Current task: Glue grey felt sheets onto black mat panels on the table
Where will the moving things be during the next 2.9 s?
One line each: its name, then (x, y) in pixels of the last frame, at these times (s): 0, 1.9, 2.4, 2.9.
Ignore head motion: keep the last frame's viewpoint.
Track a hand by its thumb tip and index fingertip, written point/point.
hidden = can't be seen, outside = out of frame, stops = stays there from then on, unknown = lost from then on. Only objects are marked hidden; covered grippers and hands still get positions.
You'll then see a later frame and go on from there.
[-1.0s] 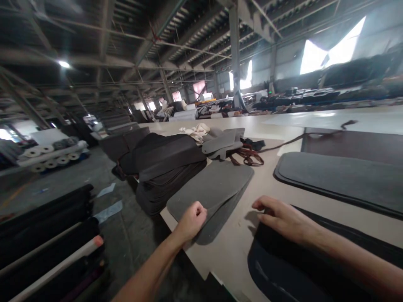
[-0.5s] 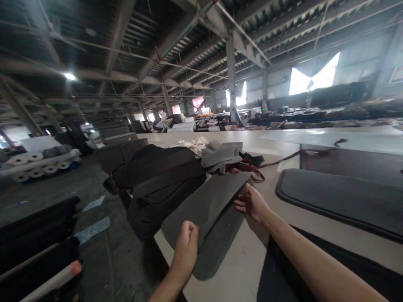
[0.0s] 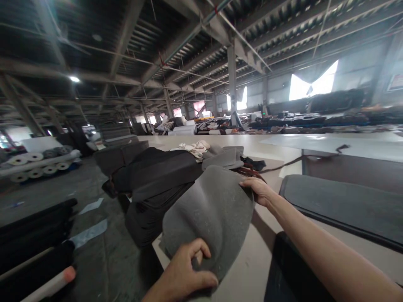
grey felt sheet: (209, 218) outside outside outside
left hand: (212, 276)/(206, 260) (278, 253)/(272, 245) (297, 298)/(275, 267) (272, 291)/(259, 261)

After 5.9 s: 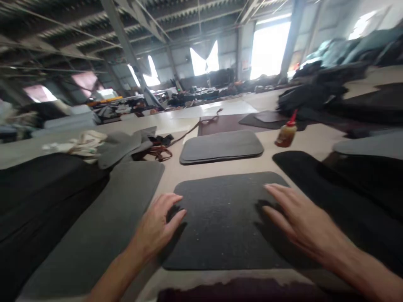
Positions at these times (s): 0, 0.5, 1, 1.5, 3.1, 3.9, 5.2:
left hand: (183, 212)/(182, 200) (200, 218)/(196, 198) (200, 216)/(194, 196) unknown
right hand: (261, 213)/(257, 191) (244, 209)/(249, 186) (257, 187)/(270, 172) (261, 192)/(259, 175) (264, 133)/(263, 136) (270, 136)/(266, 140) unknown

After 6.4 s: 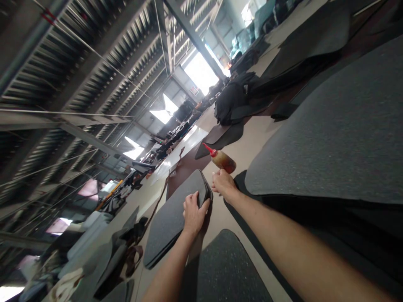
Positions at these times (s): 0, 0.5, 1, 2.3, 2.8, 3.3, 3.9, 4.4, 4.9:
grey felt sheet: (224, 273) (224, 273) (224, 273) outside outside (184, 202) (173, 220) (179, 207) (179, 207)
left hand: (206, 200)/(199, 193) (208, 201)/(199, 193) outside/(170, 269) outside outside (130, 243)/(133, 245) unknown

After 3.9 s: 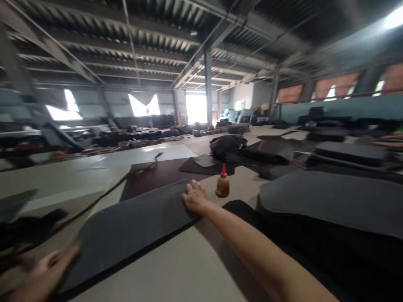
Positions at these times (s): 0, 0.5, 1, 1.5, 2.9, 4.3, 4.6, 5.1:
grey felt sheet: (135, 226) (156, 215) stops
grey felt sheet: (334, 198) (334, 198) (334, 198) (346, 201) outside outside hidden outside
right hand: (184, 196)/(188, 187) outside/(303, 253) outside outside unknown

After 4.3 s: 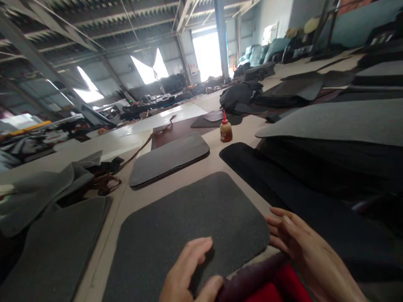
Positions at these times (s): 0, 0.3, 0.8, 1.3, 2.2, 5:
grey felt sheet: (186, 239) (183, 234) (185, 223) (186, 221) (187, 219) hidden
left hand: (229, 274)/(225, 241) (255, 239)/(242, 212) (238, 224)/(237, 214) (234, 219)/(231, 214) (233, 217)/(235, 227) unknown
right hand: (281, 214)/(269, 209) (258, 236)/(248, 216) (252, 240)/(244, 218) (253, 237)/(246, 217) (259, 229)/(248, 213) unknown

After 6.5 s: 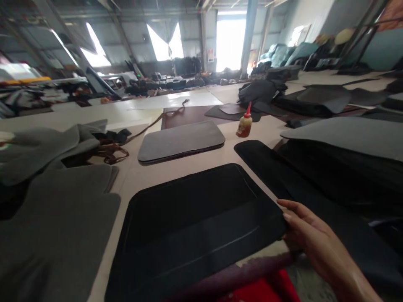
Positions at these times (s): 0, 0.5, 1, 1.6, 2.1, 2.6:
black mat panel: (195, 226) (187, 224) (183, 223) (187, 222) (186, 223) (184, 221)
right hand: (280, 211)/(277, 203) (284, 223)/(278, 203) (282, 219)/(275, 201) (280, 214)/(273, 204) stops

